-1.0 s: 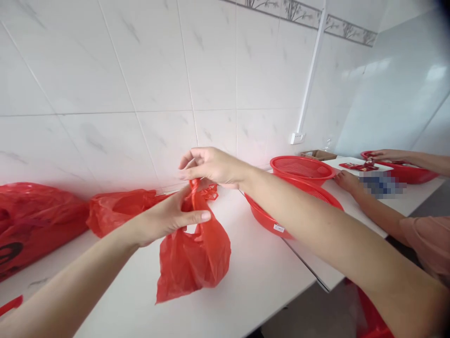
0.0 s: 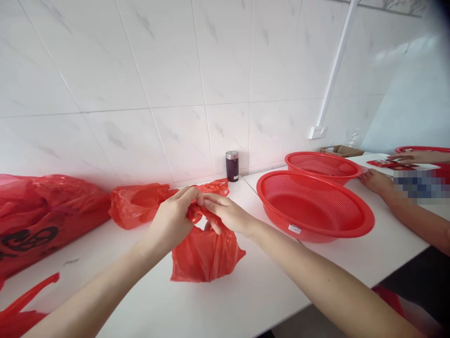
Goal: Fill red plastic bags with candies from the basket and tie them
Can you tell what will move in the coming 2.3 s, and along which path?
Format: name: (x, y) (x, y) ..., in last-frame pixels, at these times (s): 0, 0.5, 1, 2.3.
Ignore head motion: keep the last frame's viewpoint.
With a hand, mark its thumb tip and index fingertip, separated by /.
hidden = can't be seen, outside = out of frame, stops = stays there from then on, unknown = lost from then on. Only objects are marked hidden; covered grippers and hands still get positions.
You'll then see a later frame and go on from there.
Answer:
small red plastic bag: (207, 249) (199, 255) (206, 240) (205, 241)
left hand: (189, 214)/(199, 210) (175, 234)/(176, 252) (188, 219)/(192, 228) (177, 232)/(172, 237)
right hand: (203, 201)/(194, 207) (228, 213)/(238, 222) (216, 225)/(225, 220) (226, 227)/(237, 223)

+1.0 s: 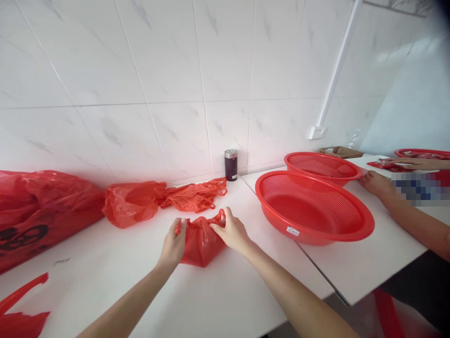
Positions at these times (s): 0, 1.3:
left hand: (184, 219)/(188, 228) (172, 231)/(168, 237)
right hand: (213, 226)/(223, 220) (223, 228)/(235, 223)

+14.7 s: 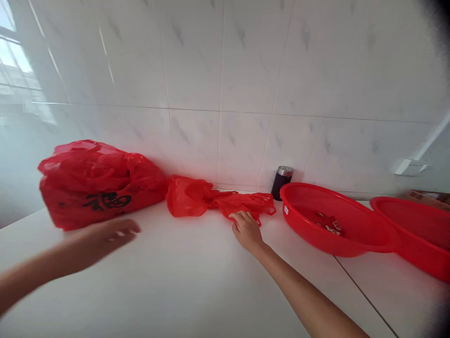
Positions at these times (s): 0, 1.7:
small red plastic bag: (240, 207) (300, 262)
left hand: (131, 226)/(134, 230) (253, 234)/(252, 228)
right hand: (235, 224)/(229, 217) (333, 256)/(318, 254)

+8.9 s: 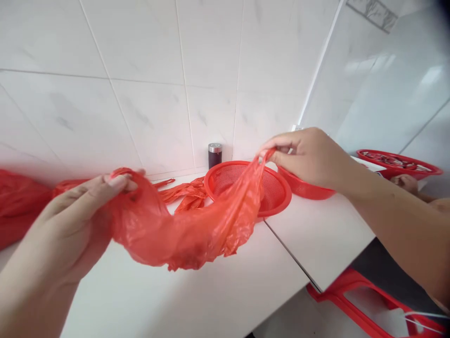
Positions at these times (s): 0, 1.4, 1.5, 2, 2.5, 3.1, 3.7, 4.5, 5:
small red plastic bag: (190, 230) (172, 252) (171, 254) (161, 279) (157, 282) (176, 279) (183, 246) (194, 244) (183, 260)
right hand: (269, 166)/(255, 172) (194, 204)/(188, 190) (179, 194)/(174, 190) (171, 234)/(175, 223) (165, 261)/(176, 257) (176, 220)/(166, 225) (199, 220)/(210, 218) (217, 227)/(217, 228) (207, 237)/(216, 230)

